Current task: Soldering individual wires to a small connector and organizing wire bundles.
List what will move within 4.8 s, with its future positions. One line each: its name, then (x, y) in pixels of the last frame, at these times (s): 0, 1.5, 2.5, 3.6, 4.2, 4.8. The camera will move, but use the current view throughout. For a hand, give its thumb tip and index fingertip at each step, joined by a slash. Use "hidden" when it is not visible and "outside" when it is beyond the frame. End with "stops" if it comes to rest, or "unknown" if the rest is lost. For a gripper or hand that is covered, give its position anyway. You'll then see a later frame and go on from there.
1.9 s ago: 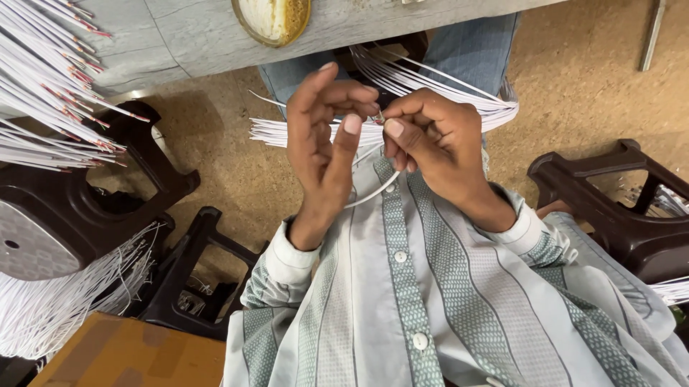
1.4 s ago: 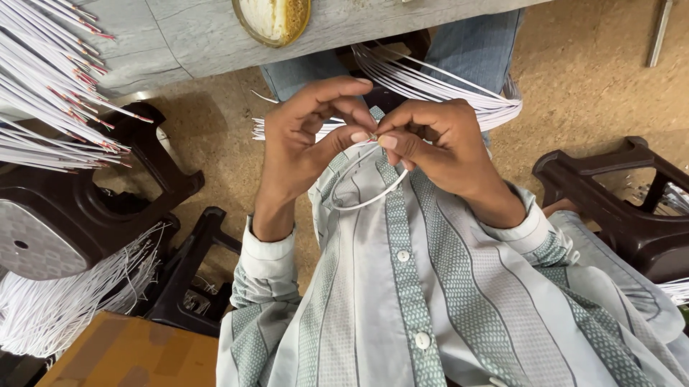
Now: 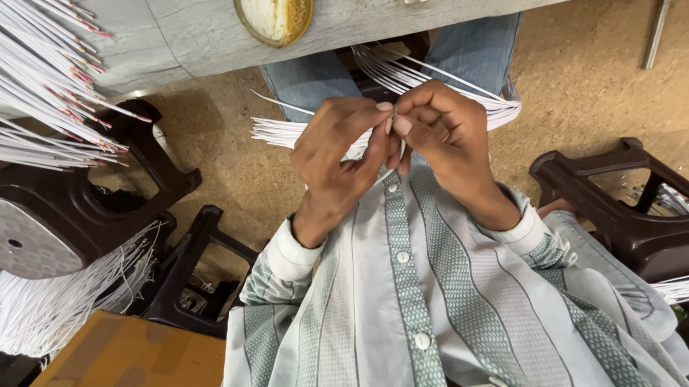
white cable with stripped end: (385, 174) (420, 53) (416, 55) (375, 152) (378, 152) (369, 155)
left hand: (386, 118)/(379, 106) (383, 11)/outside (393, 28)/outside (399, 146)/(390, 136) (407, 147)/(397, 141) (394, 149)/(384, 144)
right hand: (402, 118)/(397, 114) (438, 28)/(445, 16) (429, 45)/(436, 35) (416, 121)/(421, 114) (412, 122)/(418, 115) (418, 132)/(416, 102)

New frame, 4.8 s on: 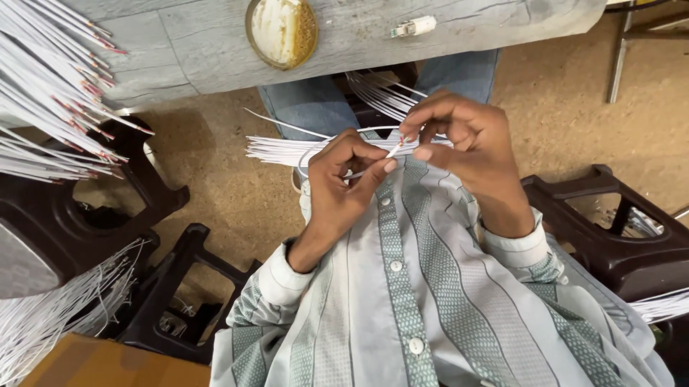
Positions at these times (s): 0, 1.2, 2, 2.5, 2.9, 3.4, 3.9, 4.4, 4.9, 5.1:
white cable with stripped end: (371, 167) (395, 146) (282, 64) (281, 57) (284, 55) (260, 57) (271, 47) (275, 44) (297, 80) (358, 71)
left hand: (393, 163)/(384, 158) (405, 156)/(396, 126) (297, 68)/(294, 54) (285, 54)/(283, 42) (285, 54)/(285, 39) (281, 48)/(274, 33) (281, 36)/(270, 43) (286, 38)/(274, 41) (310, 65)/(306, 48) (373, 68)/(366, 48)
right hand: (416, 147)/(415, 121) (406, 136)/(413, 131) (397, 80)/(394, 61) (397, 71)/(393, 61) (401, 70)/(397, 61) (404, 67)/(399, 61) (406, 65)/(402, 64) (408, 65)/(404, 62) (577, 44)/(573, 41) (608, 45)/(603, 41)

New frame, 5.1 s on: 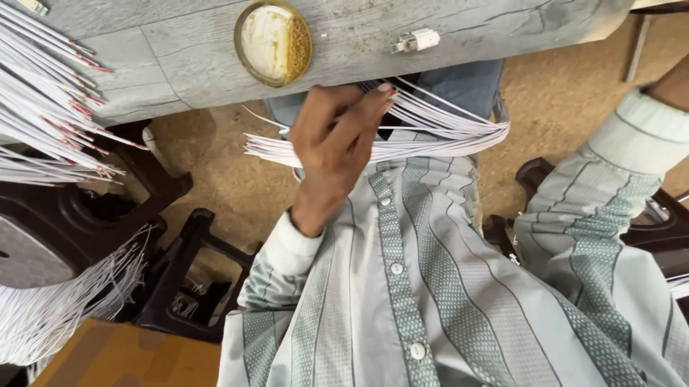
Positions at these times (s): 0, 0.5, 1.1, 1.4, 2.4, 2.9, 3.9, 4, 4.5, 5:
white cable with stripped end: (371, 108) (385, 71) (382, 71) (383, 68) (378, 75) (377, 75) (381, 68) (381, 68) (362, 69) (367, 64)
black soldering iron: hidden (568, 34) (566, 19) (526, 80) (453, 132) (457, 135) stops
left hand: (388, 101)/(381, 87) (396, 72)/(395, 56) (393, 63)/(395, 45) (393, 61)/(396, 45) (393, 60)/(395, 47) (392, 59)/(394, 47) (394, 63)/(394, 52) (394, 63)/(394, 52) (387, 65)/(397, 49) (378, 68)/(398, 52)
right hand: (653, 61)/(648, 55) outside outside (523, 78)/(541, 45) (438, 121)/(460, 104) (442, 128)/(464, 113) (441, 129)/(462, 112) (440, 129)/(461, 112) (443, 130)/(462, 114) (445, 131)/(464, 117)

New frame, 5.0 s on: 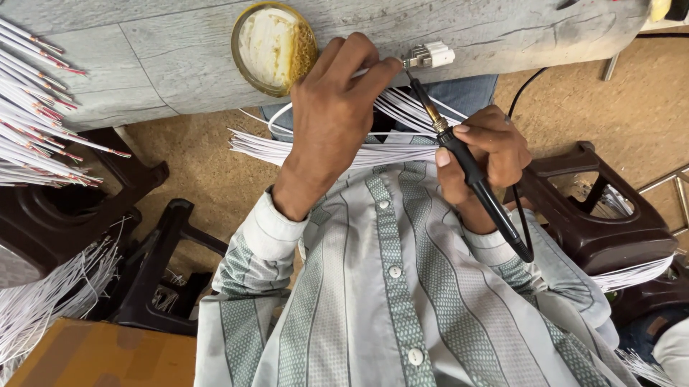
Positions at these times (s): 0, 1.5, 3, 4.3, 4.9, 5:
white cable with stripped end: (361, 73) (371, 72) (376, 79) (372, 69) (371, 77) (372, 77)
left hand: (372, 77)/(396, 61) (380, 73)/(394, 61) (389, 84)/(393, 63) (375, 76)/(399, 53) (391, 73)/(398, 59) (392, 73)/(397, 59)
right hand: (443, 144)/(463, 130) (454, 143)/(476, 128) (448, 136)/(469, 122) (455, 138)/(481, 127) (450, 138)/(474, 124) (449, 137)/(474, 124)

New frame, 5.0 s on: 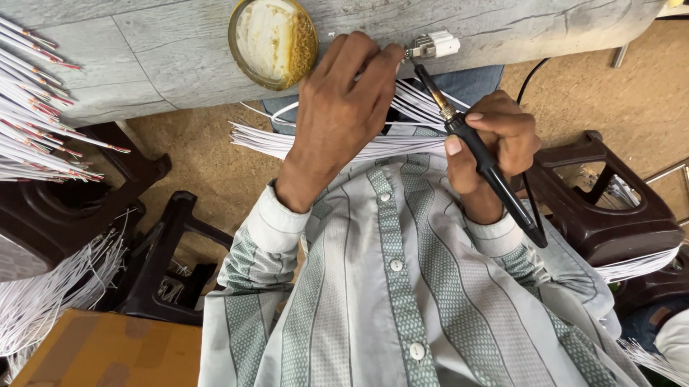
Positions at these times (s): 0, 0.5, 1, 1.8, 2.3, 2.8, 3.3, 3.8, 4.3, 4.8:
white cable with stripped end: (371, 69) (372, 70) (380, 86) (382, 84) (382, 81) (391, 66) (387, 72) (384, 71) (384, 70) (394, 63)
black soldering iron: (467, 138) (472, 140) (471, 139) (462, 147) (458, 152) (463, 152) (461, 152) (454, 150) (461, 151) (482, 150)
left hand: (393, 64)/(398, 49) (388, 67)/(396, 51) (399, 61)/(396, 62) (401, 63)/(397, 58) (398, 64)/(396, 61) (410, 65)/(398, 54) (400, 66)/(396, 54) (399, 64)/(397, 56) (399, 64)/(397, 56) (408, 66)/(402, 49)
right hand: (452, 131)/(478, 117) (457, 130)/(489, 121) (454, 132)/(486, 121) (446, 133)/(477, 123) (439, 147)/(470, 137) (448, 149)/(479, 137) (446, 148)/(476, 136) (436, 147)/(467, 135) (441, 150)/(470, 139) (471, 149)/(506, 138)

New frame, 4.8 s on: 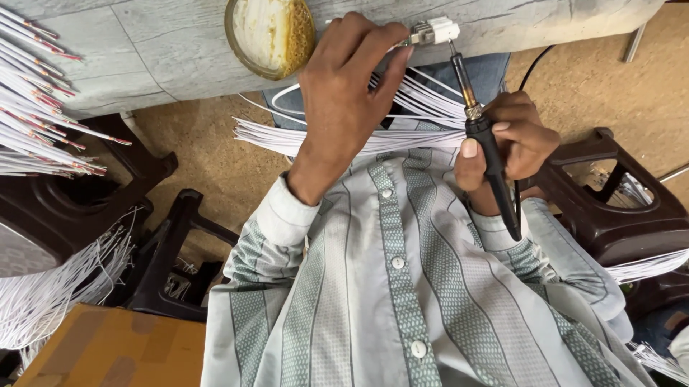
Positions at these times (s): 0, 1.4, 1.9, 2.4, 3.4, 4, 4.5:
black soldering iron: (484, 140) (529, 168) hidden hidden hidden hidden hidden
red-handled wire cutters: hidden hidden hidden outside (476, 146) (440, 144) (420, 151)
white cable with stripped end: hidden hidden (257, 124) (111, 262) (382, 193) (372, 188) (372, 177)
left hand: (407, 52)/(400, 34) (312, 135)/(325, 133) (299, 139)/(305, 130) (76, 269)/(55, 263) (404, 188)/(401, 180) (396, 181)/(390, 176) (398, 161)/(397, 150)
right hand: (473, 138)/(509, 127) (524, 167)/(564, 156) unknown

